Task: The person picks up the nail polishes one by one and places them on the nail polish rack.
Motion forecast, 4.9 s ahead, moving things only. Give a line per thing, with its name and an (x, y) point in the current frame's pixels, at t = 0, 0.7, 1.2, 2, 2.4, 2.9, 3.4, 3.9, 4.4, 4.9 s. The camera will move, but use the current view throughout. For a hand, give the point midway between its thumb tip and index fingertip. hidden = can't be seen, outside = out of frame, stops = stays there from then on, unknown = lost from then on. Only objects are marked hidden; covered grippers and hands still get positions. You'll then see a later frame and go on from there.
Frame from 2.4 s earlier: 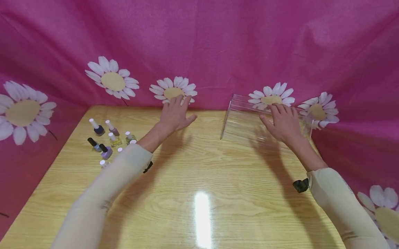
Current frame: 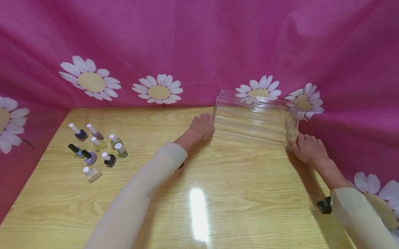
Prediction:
clear acrylic nail polish rack: (254, 120) (253, 120) (248, 120) (232, 119) (225, 120) (213, 121) (202, 122) (196, 123) stops
left hand: (214, 124) (214, 124) (208, 125) (193, 129) (186, 133) (174, 137) (164, 139) (158, 139) stops
right hand: (293, 141) (291, 141) (286, 140) (273, 137) (266, 137) (256, 136) (244, 135) (238, 135) stops

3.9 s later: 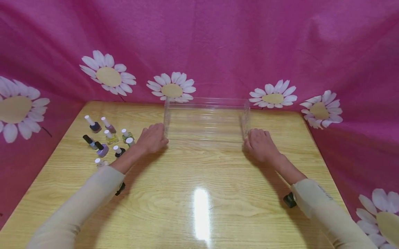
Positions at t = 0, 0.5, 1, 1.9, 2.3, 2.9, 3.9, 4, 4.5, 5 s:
pale clear nail polish with white cap: (101, 163) (101, 163) (101, 163) (101, 163) (101, 163) (103, 164) (103, 159) (104, 156) (119, 135) (144, 120)
left hand: (169, 137) (169, 135) (168, 133) (123, 136) (110, 154) (112, 160) (110, 157) (110, 154) (125, 135) (148, 118)

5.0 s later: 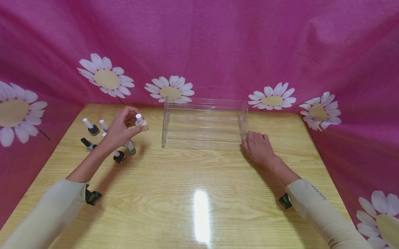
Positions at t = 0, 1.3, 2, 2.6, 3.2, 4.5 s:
pale clear nail polish with white cap: (142, 122) (175, 100) (183, 96) (182, 100) stops
left hand: (147, 121) (178, 100) (186, 96) (185, 99) (185, 99) (165, 103)

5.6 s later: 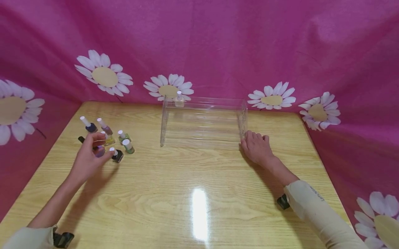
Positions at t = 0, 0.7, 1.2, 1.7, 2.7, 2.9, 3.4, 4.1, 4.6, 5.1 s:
black nail polish with white cap: (116, 155) (116, 154) (116, 154) (115, 154) (123, 130) (132, 127) (155, 121) (177, 111) (190, 105) (199, 101)
left hand: (116, 143) (122, 152) (122, 152) (119, 152) (128, 129) (136, 125) (158, 120) (179, 110) (193, 105) (201, 100)

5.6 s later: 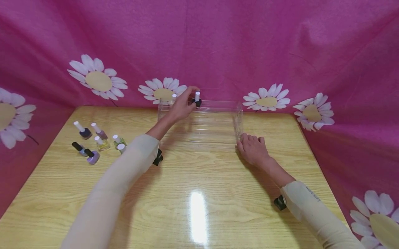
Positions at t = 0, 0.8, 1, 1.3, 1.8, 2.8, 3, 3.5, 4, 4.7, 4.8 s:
left hand: (200, 99) (202, 100) (202, 101) (203, 102) (201, 101) (169, 114) (159, 120) (137, 134) (130, 144) stops

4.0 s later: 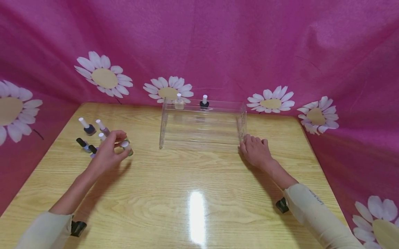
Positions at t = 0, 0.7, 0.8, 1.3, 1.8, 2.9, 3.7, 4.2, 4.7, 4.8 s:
round green nail polish with white cap: (127, 148) (128, 147) (130, 147) (132, 148) (137, 145) (175, 122) (209, 111) (224, 103) (230, 100) (231, 99)
left hand: (133, 142) (133, 144) (134, 144) (138, 144) (142, 142) (180, 121) (212, 111) (226, 105) (233, 101) (234, 100)

